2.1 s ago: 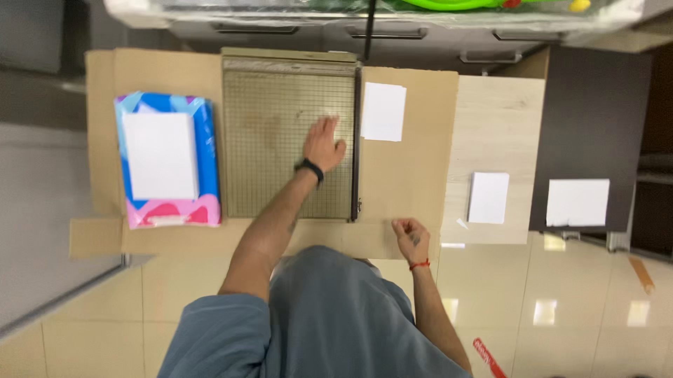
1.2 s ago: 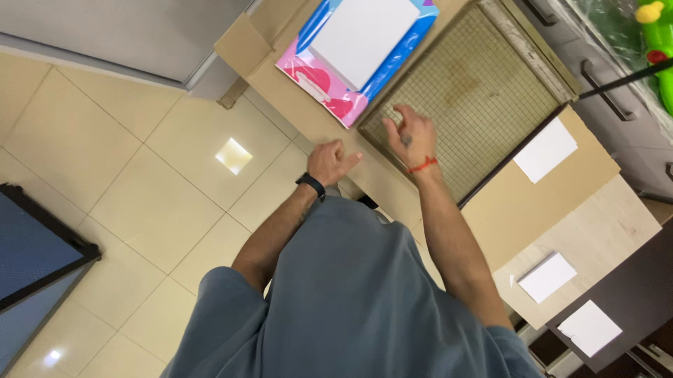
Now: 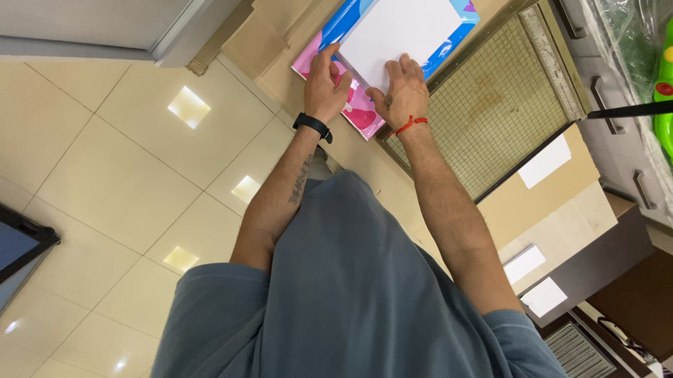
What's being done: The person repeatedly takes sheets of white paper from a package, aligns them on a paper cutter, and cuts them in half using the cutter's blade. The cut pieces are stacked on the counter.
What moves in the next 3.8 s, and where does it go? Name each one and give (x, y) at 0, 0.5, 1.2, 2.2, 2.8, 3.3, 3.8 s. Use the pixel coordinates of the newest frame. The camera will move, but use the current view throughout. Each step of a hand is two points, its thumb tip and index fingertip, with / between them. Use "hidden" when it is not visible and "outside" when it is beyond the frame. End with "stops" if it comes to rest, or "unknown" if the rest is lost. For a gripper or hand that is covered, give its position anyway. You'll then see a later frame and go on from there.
left hand: (349, 73)/(337, 43) (349, 69)/(353, 47) (341, 72)/(333, 42) (344, 73)/(364, 44) (337, 75)/(338, 46) (339, 72)/(340, 45) (341, 68)/(351, 54)
right hand: (367, 90)/(387, 72) (359, 90)/(387, 70) (377, 53)/(396, 53) (365, 70)/(391, 50) (366, 55)/(394, 52) (365, 56)/(394, 51) (355, 72)/(393, 48)

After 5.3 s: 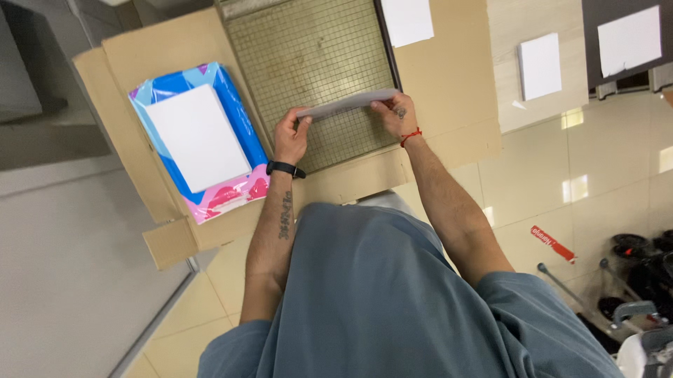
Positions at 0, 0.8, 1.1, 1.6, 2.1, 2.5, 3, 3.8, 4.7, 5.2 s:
white paper sheets: (346, 103) (347, 98) (385, 72) (386, 21) (381, 15) stops
left hand: (306, 113)/(311, 106) (325, 114)/(319, 110) (366, 97)/(339, 80) (368, 42)/(357, 12) (366, 35)/(354, 4) stops
right hand: (371, 103)/(371, 92) (405, 97)/(405, 98) (416, 80)/(416, 80) (419, 32)/(420, 34) (397, 41)/(401, 51) (397, 37)/(401, 52) (397, 37)/(399, 52) (395, 38)/(398, 52) (393, 41)/(397, 55) (435, 20)/(433, 21)

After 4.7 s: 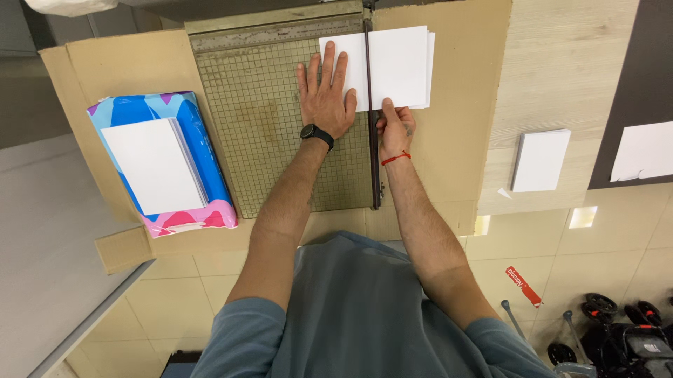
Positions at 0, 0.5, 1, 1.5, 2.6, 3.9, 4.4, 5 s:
black paper cutter blade arm: hidden outside outside hidden (377, 112) (400, 102) outside outside
left hand: (353, 89)/(343, 53) (357, 86)/(348, 51) (365, 81)/(348, 40) (358, 81)/(357, 48) (367, 91)/(365, 55) (364, 85)/(359, 48) (360, 82)/(354, 42) (360, 89)/(354, 47)
right hand: (387, 97)/(388, 112) (428, 101)/(427, 98) outside unknown

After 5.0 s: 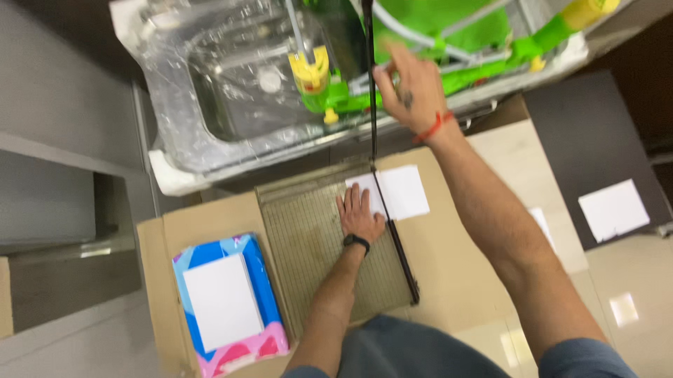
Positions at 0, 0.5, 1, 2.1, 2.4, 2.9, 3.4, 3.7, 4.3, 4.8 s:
white paper sheets: (385, 194) (396, 201) (405, 200) (396, 212) stops
left hand: (378, 215)/(367, 189) (380, 219)/(373, 192) (376, 227)/(370, 195) (385, 343)/(384, 343) (352, 356)/(349, 348) (305, 367)/(307, 361) (279, 360)/(285, 355) (264, 356)/(270, 348) stops
right hand: (379, 72)/(380, 44) (397, 217)/(399, 217) (422, 213)/(430, 213) (396, 292)/(401, 290) (320, 327)/(320, 316) (253, 329)/(240, 317) (251, 328)/(243, 321) (249, 332)/(248, 321) (249, 319)/(244, 315) (249, 325)/(245, 313)

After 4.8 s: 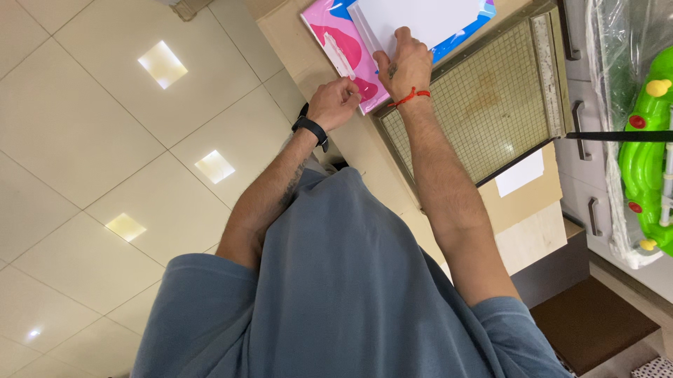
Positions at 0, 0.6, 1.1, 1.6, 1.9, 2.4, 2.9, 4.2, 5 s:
white paper sheets: (415, 19) (416, 18) (422, 17) (467, 104) (450, 157) (468, 169) (434, 155) (411, 169) (426, 156)
left hand: (358, 94)/(358, 96) (357, 92)/(357, 93) (363, 79)/(365, 77) (409, 89)/(406, 36) (433, 132)/(438, 125) (432, 117)/(434, 99) (379, 167)/(384, 155) (385, 166)/(388, 156) (389, 163)/(383, 157)
right hand: (376, 54)/(395, 44) (377, 53)/(396, 41) (402, 50)/(402, 43) (478, 147)/(482, 151) (449, 183)/(454, 183) (463, 199)/(471, 192) (396, 175)/(401, 165) (393, 168)/(399, 171) (389, 166)/(395, 162)

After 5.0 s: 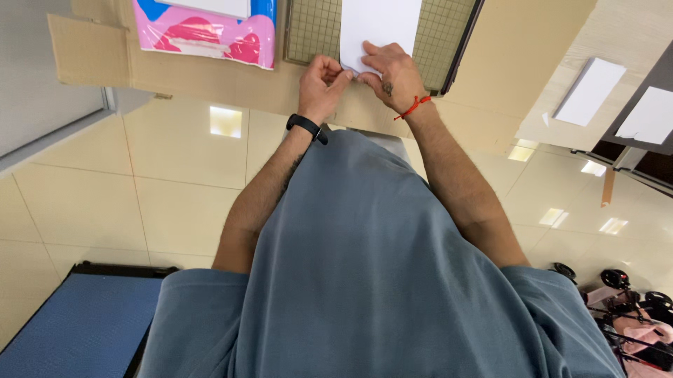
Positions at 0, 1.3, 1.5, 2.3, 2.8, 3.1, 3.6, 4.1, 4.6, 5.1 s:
white paper sheets: (379, 26) (377, 19) (378, 18) outside (407, 52) (420, 36) (411, 21) (417, 24) outside outside
left hand: (351, 71)/(339, 72) (356, 77)/(347, 71) (355, 76)/(347, 72) (333, 53)/(328, 27) (365, 27)/(374, 14) (367, 15)/(378, 10) (357, 16)/(355, 18) (386, 31)/(378, 26) outside outside
right hand: (353, 75)/(360, 63) (356, 66)/(358, 67) (357, 65)/(360, 73) (398, 63)/(385, 58) (455, 58)/(454, 51) (466, 50)/(467, 39) (451, 45)/(455, 38) (454, 54)/(451, 54) outside/(520, 6) outside

